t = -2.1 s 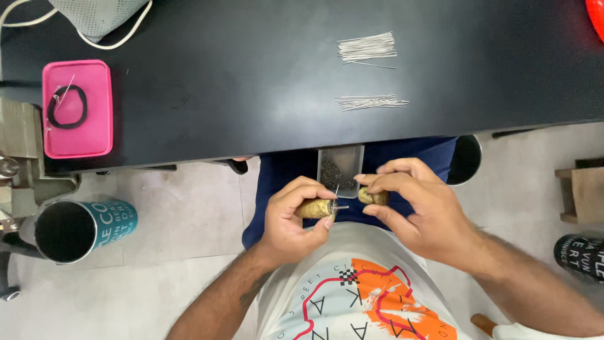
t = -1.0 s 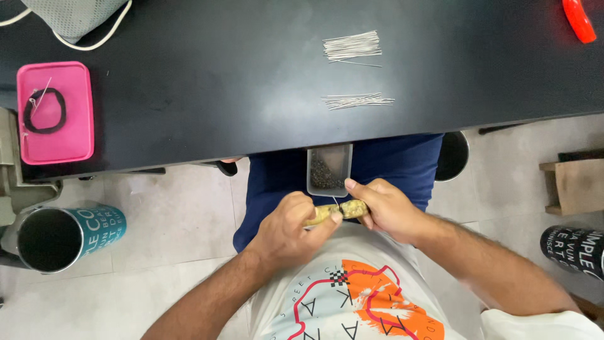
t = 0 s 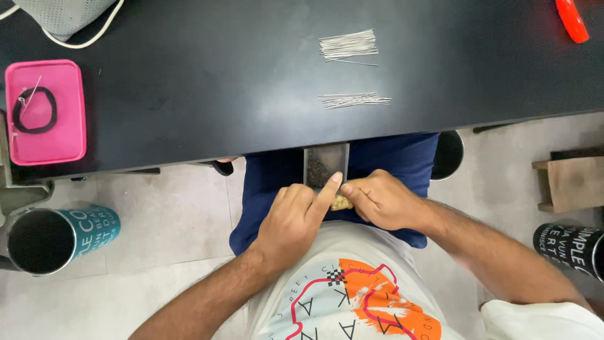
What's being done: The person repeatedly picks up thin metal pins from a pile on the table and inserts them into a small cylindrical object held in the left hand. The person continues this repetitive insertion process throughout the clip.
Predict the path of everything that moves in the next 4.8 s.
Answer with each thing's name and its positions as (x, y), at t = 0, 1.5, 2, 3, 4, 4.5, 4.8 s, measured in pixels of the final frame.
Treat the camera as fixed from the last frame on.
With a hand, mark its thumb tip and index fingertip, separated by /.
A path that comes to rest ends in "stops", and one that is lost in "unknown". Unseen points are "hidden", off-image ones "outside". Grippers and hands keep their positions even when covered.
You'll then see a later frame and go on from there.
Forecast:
wooden-handled tool with metal tip: hidden hidden (305, 197) (310, 226) (307, 205) (314, 209) (319, 211)
short yellowish wooden handle: (343, 202) (395, 154) (386, 99) hidden (365, 194) (348, 206) (352, 213)
thin metal pin: hidden hidden hidden (339, 225) (330, 196) (336, 200) (339, 202)
left hand: (317, 198)/(338, 179) (327, 178)/(326, 169) (319, 196)/(318, 179) (315, 232)/(324, 210) (320, 210)/(324, 194) (329, 216)/(331, 200) (334, 216)/(332, 200)
right hand: (344, 185)/(352, 208) (398, 160)/(374, 143) (368, 98)/(367, 97) (351, 205)/(347, 209) (354, 204)/(359, 195) (356, 212)/(359, 206) (346, 199)/(366, 218)

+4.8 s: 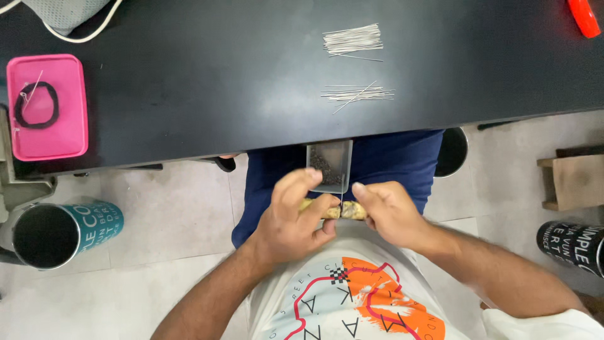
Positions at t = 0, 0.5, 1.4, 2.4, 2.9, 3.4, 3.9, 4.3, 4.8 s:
wooden-handled tool with metal tip: (321, 209) hidden hidden (322, 205) (317, 195) (318, 187) (311, 211) (316, 223) (315, 214)
short yellowish wooden handle: (354, 211) (342, 197) (342, 195) (346, 191) (373, 177) (386, 91) (395, 136) (388, 161) (378, 191)
thin metal pin: (342, 199) (334, 213) hidden hidden hidden hidden hidden hidden hidden
thin metal pin: hidden hidden hidden hidden hidden hidden hidden (341, 219) (345, 199)
left hand: (336, 214)/(334, 198) (323, 196)/(333, 188) (322, 195)/(330, 190) (327, 200)/(323, 168) (334, 191)/(332, 178) (326, 187)/(328, 170) (317, 209)/(322, 186) (327, 234)/(337, 213) (332, 229)/(337, 211)
right hand: (349, 197)/(368, 216) (352, 200)/(349, 196) (340, 197)/(338, 189) (341, 199)/(346, 193) (364, 185)/(353, 175) (367, 96)/(368, 91) (364, 131)/(362, 127) (352, 204)/(355, 211) (356, 203)/(356, 205)

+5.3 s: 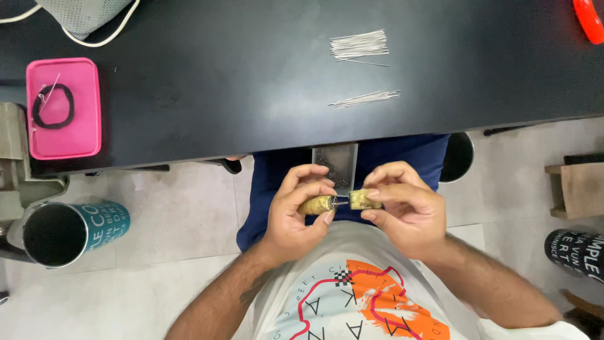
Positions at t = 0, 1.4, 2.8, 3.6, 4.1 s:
wooden-handled tool with metal tip: (318, 204) hidden hidden (323, 183) (319, 198)
short yellowish wooden handle: (365, 199) (350, 205) (347, 200) (395, 113) (396, 98)
left hand: (333, 210)/(330, 194) (329, 202)/(341, 201) (324, 190)/(344, 177) (333, 187)/(326, 155) (325, 199)/(325, 167)
right hand: (362, 212)/(367, 195) (353, 189)/(359, 220) (347, 179)/(352, 214) (375, 117)/(370, 101) (374, 99)/(374, 97)

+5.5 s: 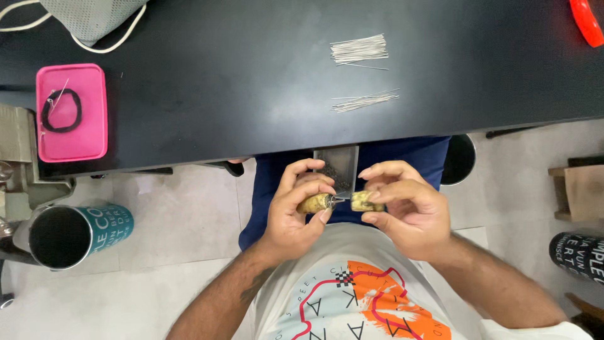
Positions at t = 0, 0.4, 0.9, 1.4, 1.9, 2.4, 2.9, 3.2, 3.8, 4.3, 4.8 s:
wooden-handled tool with metal tip: (316, 202) (322, 207) (327, 211) hidden hidden hidden (327, 198) (330, 206) (323, 186) (316, 206) (315, 228)
short yellowish wooden handle: (366, 201) (354, 207) (359, 208) (351, 209) (350, 203) (352, 199) (352, 200) (354, 190) (391, 102) (404, 128) (391, 153)
left hand: (330, 207)/(331, 194) (335, 214)/(336, 198) (336, 219)/(337, 215) (327, 206)/(347, 183) (322, 195)/(340, 175) (327, 197)/(345, 179) (324, 193)/(350, 179) (341, 204)/(333, 180) (333, 187)/(327, 155) (321, 207)/(323, 182) (320, 240)/(335, 216)
right hand: (358, 218)/(368, 201) (363, 209)/(359, 210) (359, 178)/(379, 224) (351, 196)/(359, 219) (348, 194)/(357, 203) (352, 182)/(361, 209) (349, 182)/(356, 214) (349, 195)/(349, 183) (374, 109)/(371, 88) (374, 125)/(374, 121) (363, 209)/(350, 213)

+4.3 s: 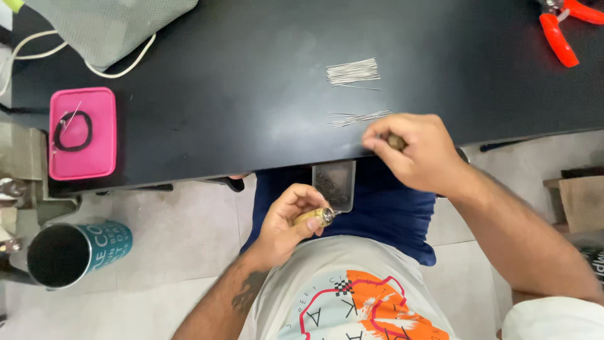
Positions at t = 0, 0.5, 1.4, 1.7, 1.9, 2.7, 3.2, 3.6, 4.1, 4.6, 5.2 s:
wooden-handled tool with metal tip: (314, 217) (314, 238) (311, 214) (317, 217) (324, 222) hidden hidden hidden hidden (328, 216) (322, 197)
short yellowish wooden handle: (396, 142) (385, 165) (363, 208) (358, 209) (351, 221) (346, 211) (344, 208) (344, 208) (346, 206) (353, 201) (387, 122)
thin metal pin: hidden (346, 222) (336, 204) (339, 210) (339, 213) (338, 226) (333, 216) (334, 219) hidden hidden hidden
left hand: (319, 218)/(321, 194) (319, 249)/(333, 226) (326, 218)/(325, 203) (330, 223)/(330, 207) (336, 227)/(338, 211) (323, 210)/(338, 204) (323, 205)/(332, 199) (323, 207)/(330, 197) (319, 203)/(331, 195) (338, 215)/(331, 192) (330, 200)/(325, 168)
right hand: (369, 139)/(368, 135) (360, 218)/(347, 222) (360, 222)/(368, 205) (362, 214)/(368, 201) (365, 225)/(360, 228) (354, 214)/(354, 208) (348, 211)/(352, 200) (340, 231)/(343, 196) (342, 222)/(345, 198) (345, 208)/(343, 194) (370, 125)/(367, 108)

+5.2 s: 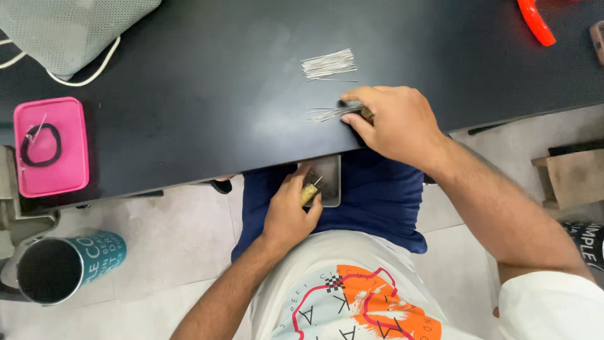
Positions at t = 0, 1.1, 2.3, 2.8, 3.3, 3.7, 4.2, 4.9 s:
wooden-handled tool with metal tip: (309, 194) (302, 219) (299, 217) (305, 218) (315, 223) hidden hidden hidden
short yellowish wooden handle: (366, 113) (374, 128) (353, 201) (343, 212) (346, 219) (333, 208) stops
thin metal pin: hidden (336, 128) (318, 200) (326, 206) (328, 210) (321, 225) hidden hidden
left hand: (317, 195)/(310, 164) (308, 220)/(310, 200) (314, 219)/(310, 204) (320, 225)/(319, 207) (325, 229)/(322, 227) (307, 207)/(322, 193) (305, 202)/(316, 191) (307, 208)/(326, 189)
right hand: (350, 118)/(345, 100) (346, 128)/(344, 126) (351, 209)/(344, 197) (351, 215)/(354, 202) (342, 189)/(368, 232) (337, 206)/(339, 197) (333, 210)/(334, 196) (333, 189)/(342, 219)

